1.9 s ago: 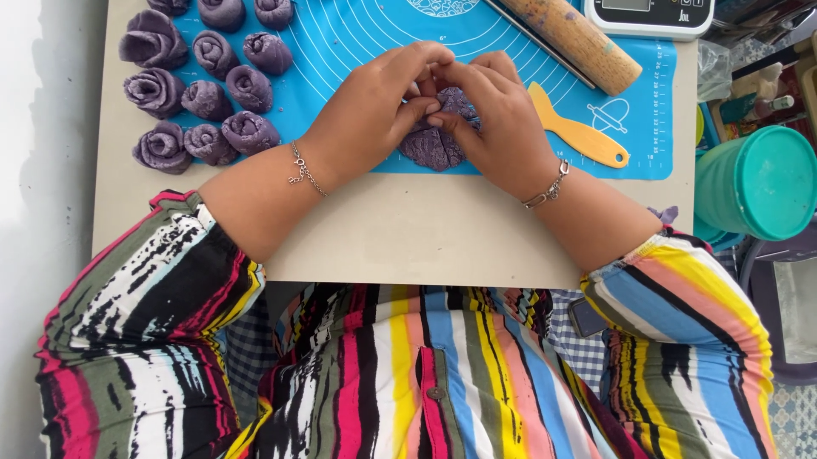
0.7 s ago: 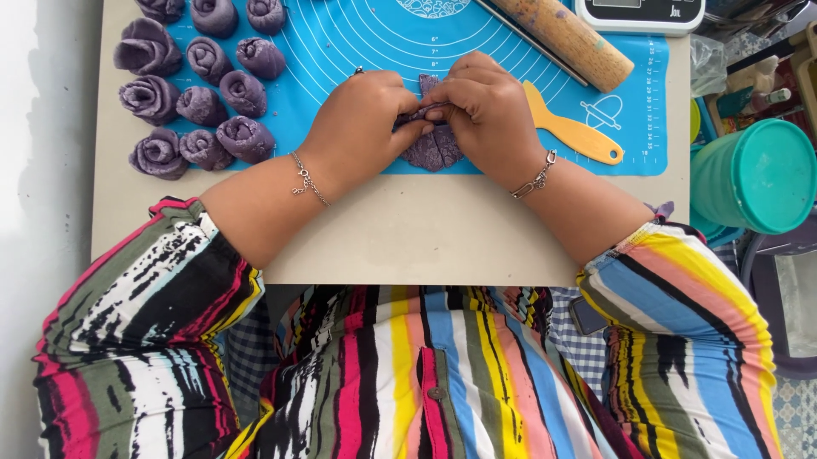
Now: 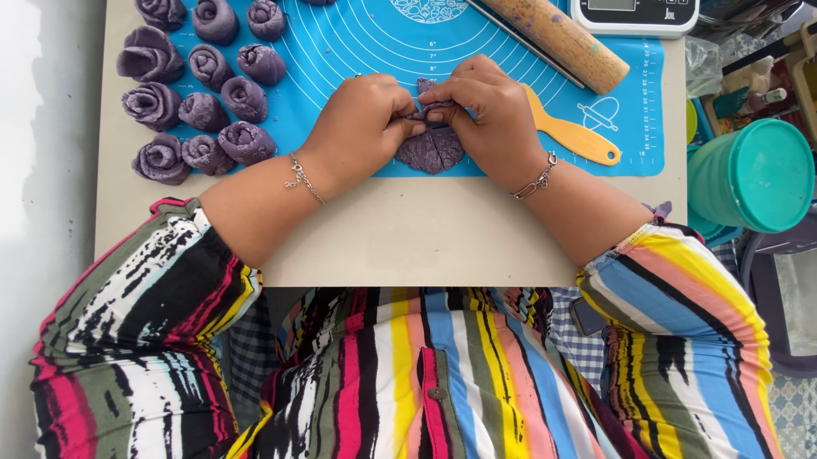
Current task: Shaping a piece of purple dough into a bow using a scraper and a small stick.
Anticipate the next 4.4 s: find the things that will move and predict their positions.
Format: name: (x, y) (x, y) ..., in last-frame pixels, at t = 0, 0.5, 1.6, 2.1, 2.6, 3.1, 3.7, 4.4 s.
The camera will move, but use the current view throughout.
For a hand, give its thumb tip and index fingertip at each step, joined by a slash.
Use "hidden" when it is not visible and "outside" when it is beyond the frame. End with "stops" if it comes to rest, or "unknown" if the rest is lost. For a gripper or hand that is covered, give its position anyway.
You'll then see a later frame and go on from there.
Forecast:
left hand: (421, 127)/(399, 129) (428, 123)/(395, 115) (421, 120)/(396, 132) (412, 124)/(387, 136) (435, 136)/(386, 114) (426, 120)/(404, 120) (430, 132)/(419, 116) (432, 120)/(417, 118)

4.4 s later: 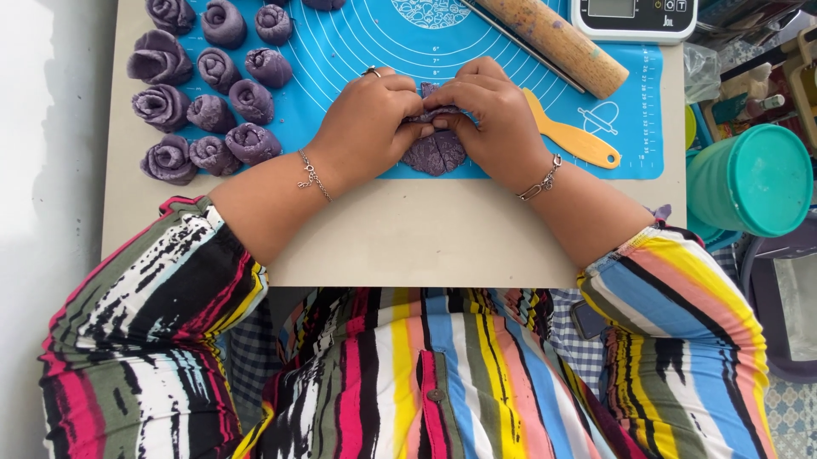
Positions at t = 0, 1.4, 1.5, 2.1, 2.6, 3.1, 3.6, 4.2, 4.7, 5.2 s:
left hand: (433, 123)/(419, 121) (440, 122)/(432, 106) (440, 127)/(426, 112) (438, 110)/(425, 110) (446, 125)/(424, 111) (447, 111)/(417, 115) (451, 115)/(418, 120) (438, 124)/(416, 127) (419, 128)/(407, 126) (423, 130)/(405, 132)
right hand: (440, 108)/(428, 105) (450, 94)/(431, 96) (449, 97)/(431, 102) (443, 97)/(438, 96) (445, 99)/(436, 99) (442, 96)/(436, 97) (448, 99)/(435, 97) (445, 104)/(426, 95) (429, 118)/(420, 109) (427, 118)/(419, 108)

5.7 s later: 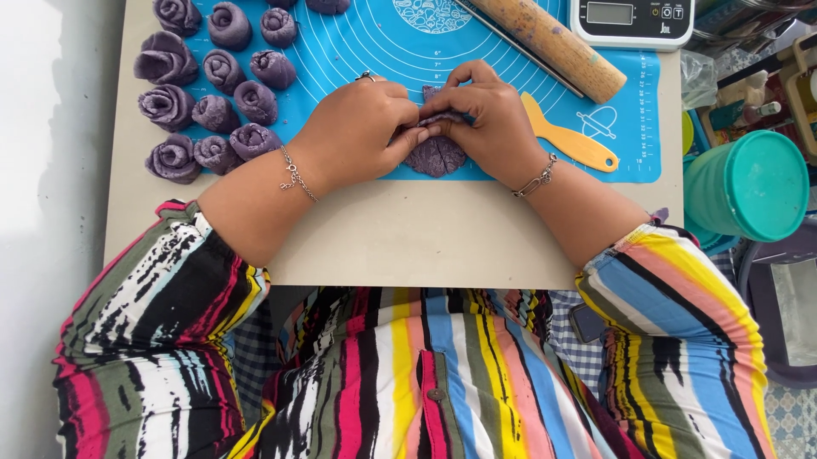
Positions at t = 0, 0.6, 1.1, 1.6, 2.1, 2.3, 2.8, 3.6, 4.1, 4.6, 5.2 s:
left hand: (428, 132)/(409, 133) (423, 134)/(397, 140) (423, 134)/(392, 143) (435, 124)/(406, 131) (441, 128)/(415, 118) (439, 123)/(425, 116) (438, 128)/(418, 126) (435, 134)/(409, 134) (433, 132)/(406, 132) (425, 135)/(395, 131) (414, 131)/(384, 135)
right hand: (433, 119)/(423, 110) (440, 108)/(426, 102) (442, 106)/(433, 110) (441, 99)/(426, 94) (447, 96)/(436, 102) (445, 92)/(433, 98) (444, 95)/(433, 97) stops

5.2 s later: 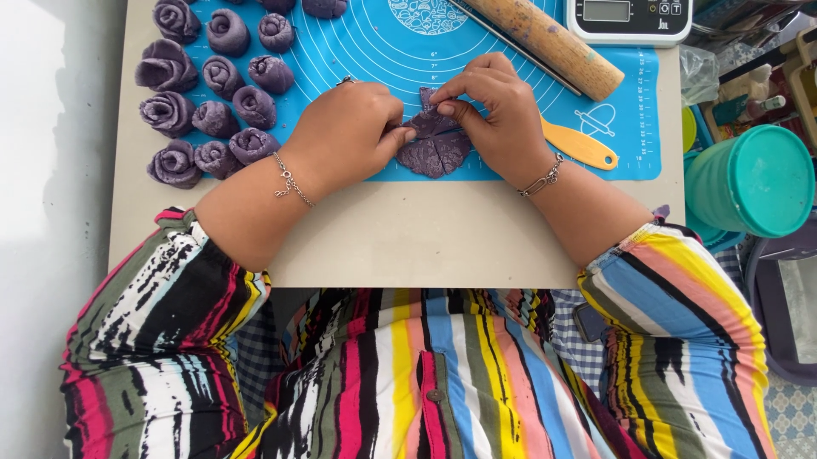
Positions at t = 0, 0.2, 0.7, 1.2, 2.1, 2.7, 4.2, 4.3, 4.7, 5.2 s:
left hand: (411, 132)/(382, 137) (413, 140)/(387, 145) (408, 131)/(381, 139) (430, 135)/(411, 131) (434, 123)/(413, 133) (435, 117)/(420, 125) (429, 117)/(406, 136) (430, 116)/(405, 136) (433, 123)/(406, 139) (407, 130)/(409, 128)
right hand: (440, 100)/(433, 97) (440, 101)/(433, 98) (440, 101)/(433, 99) (449, 100)/(431, 101) (435, 104)/(430, 101) (441, 103)/(432, 95) (430, 133)/(431, 108) (429, 127)/(428, 107) (441, 113)/(428, 97) (438, 108)/(429, 94)

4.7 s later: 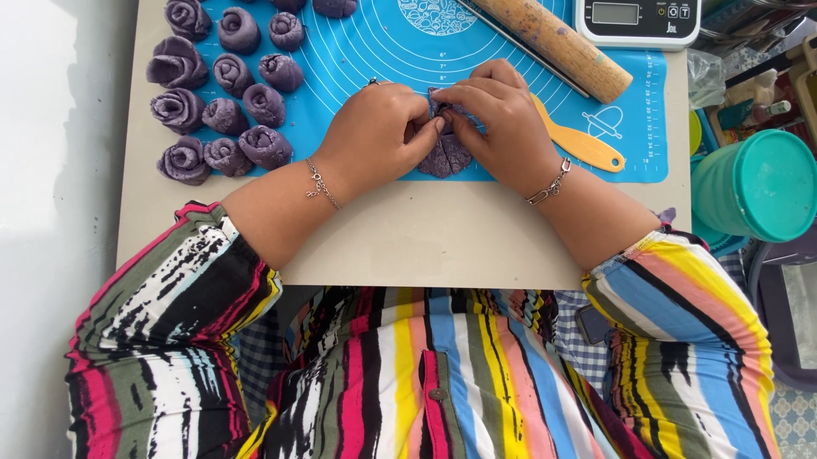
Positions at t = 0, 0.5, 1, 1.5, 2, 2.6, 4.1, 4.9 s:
left hand: (441, 122)/(414, 138) (415, 129)/(417, 127) (435, 143)/(413, 132) (432, 142)/(414, 130) (423, 138)/(412, 141) (425, 138)/(420, 137) (439, 137)/(442, 114) (438, 133)/(441, 119)
right hand: (449, 113)/(437, 96) (447, 108)/(438, 94) (440, 117)/(445, 105) (445, 120)/(433, 109) (436, 131)/(442, 116) (443, 123)/(446, 116) (461, 117)/(449, 112) (449, 127)/(453, 117)

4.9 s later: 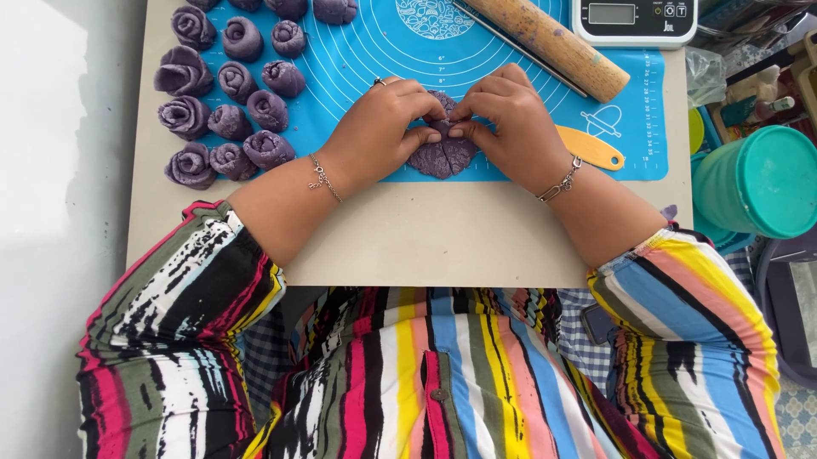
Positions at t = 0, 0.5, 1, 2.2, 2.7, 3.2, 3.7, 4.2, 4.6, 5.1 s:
left hand: (438, 135)/(441, 121) (437, 132)/(443, 119) (436, 130)/(437, 126) (433, 133)/(430, 125) (434, 124)/(446, 112) (428, 126)/(436, 120) (427, 131)/(430, 126) (427, 133)/(430, 130) (424, 131)/(425, 127) (423, 133)/(424, 126)
right hand: (449, 129)/(452, 119) (456, 123)/(457, 123) (436, 142)/(442, 124) (439, 143)/(448, 127) (442, 133)/(444, 117) (439, 137)/(448, 122) (446, 130)/(447, 127) stops

